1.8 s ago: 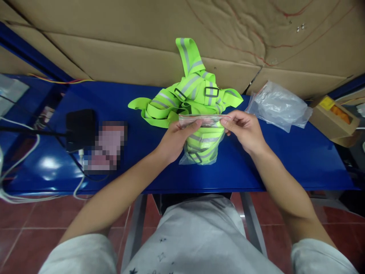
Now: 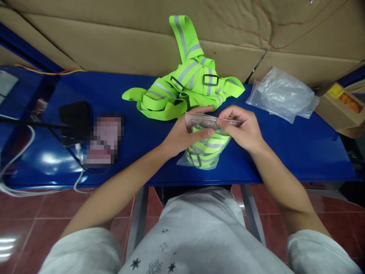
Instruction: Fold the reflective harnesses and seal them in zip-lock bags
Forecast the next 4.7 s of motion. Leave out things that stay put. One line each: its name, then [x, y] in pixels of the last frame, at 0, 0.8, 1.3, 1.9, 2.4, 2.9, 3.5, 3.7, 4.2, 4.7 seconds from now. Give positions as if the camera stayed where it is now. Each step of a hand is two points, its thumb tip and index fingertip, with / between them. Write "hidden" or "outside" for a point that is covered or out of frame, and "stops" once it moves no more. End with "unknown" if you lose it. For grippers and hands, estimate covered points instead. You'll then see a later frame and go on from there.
zip-lock bag with folded harness: [205, 145] [204, 155] [201, 161] [203, 163] [223, 139] [220, 118] [85, 39] [123, 78] [127, 90] [127, 90]
neon green reflective harness: [159, 100] [159, 100] [159, 100] [159, 100] [159, 100] [159, 100] [159, 100] [159, 100] [167, 103] [148, 78]
left hand: [216, 129]/[214, 109] [220, 148]/[220, 117] [221, 154]/[223, 131] [222, 155]/[225, 137] [215, 155]/[221, 137] [214, 136]/[211, 115] [121, 57]/[77, 35] [138, 88]/[115, 63] [172, 109]/[162, 83] [147, 69]/[133, 50]
right hand: [214, 122]/[219, 124] [212, 138]/[217, 137] [205, 140]/[212, 139] [204, 134]/[207, 137] [233, 107]/[233, 114] [255, 95]/[246, 103] [250, 100]/[248, 94] [226, 114]/[224, 109] [218, 120]/[215, 119] [217, 120]/[213, 115]

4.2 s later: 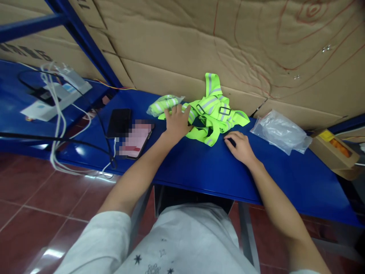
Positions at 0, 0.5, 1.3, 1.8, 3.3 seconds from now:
neon green reflective harness: [193, 120] [191, 105] [227, 134] [239, 130] [241, 142]
left hand: [192, 125]/[189, 106] [186, 98]/[180, 86] [215, 134]/[217, 110] [204, 124]/[208, 117] [212, 145]/[218, 139]
right hand: [226, 140]/[224, 139] [226, 139]/[223, 135] [224, 142]/[228, 137] [259, 126]/[266, 119] [215, 150]/[219, 135]

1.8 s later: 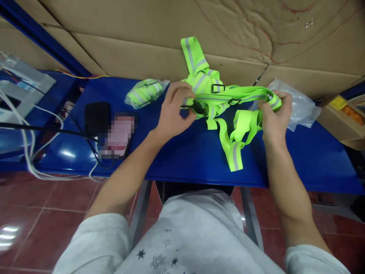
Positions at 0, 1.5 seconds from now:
neon green reflective harness: [234, 110] [237, 125]
left hand: [192, 109]/[194, 99] [205, 132]/[212, 124]
right hand: [259, 102]/[268, 93] [209, 138]/[212, 119]

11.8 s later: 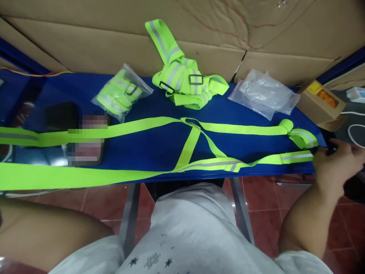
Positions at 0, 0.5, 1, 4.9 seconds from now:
right hand: [318, 147]/[332, 137] [282, 123]/[284, 116] [252, 139]/[262, 134] unknown

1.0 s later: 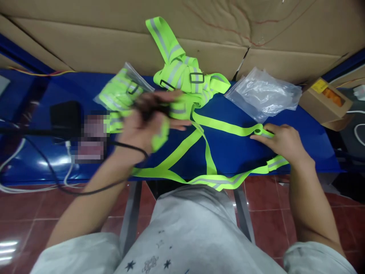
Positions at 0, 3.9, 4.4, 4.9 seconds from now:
neon green reflective harness: [197, 141] hidden hidden [196, 155]

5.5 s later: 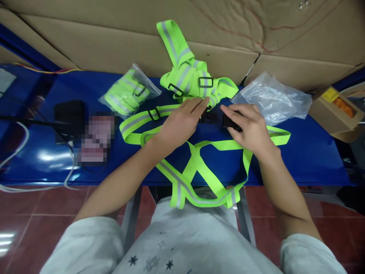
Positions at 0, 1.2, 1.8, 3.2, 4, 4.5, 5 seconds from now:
neon green reflective harness: [197, 160] [203, 107] [207, 114] [205, 116] [208, 100] [213, 107] [211, 99]

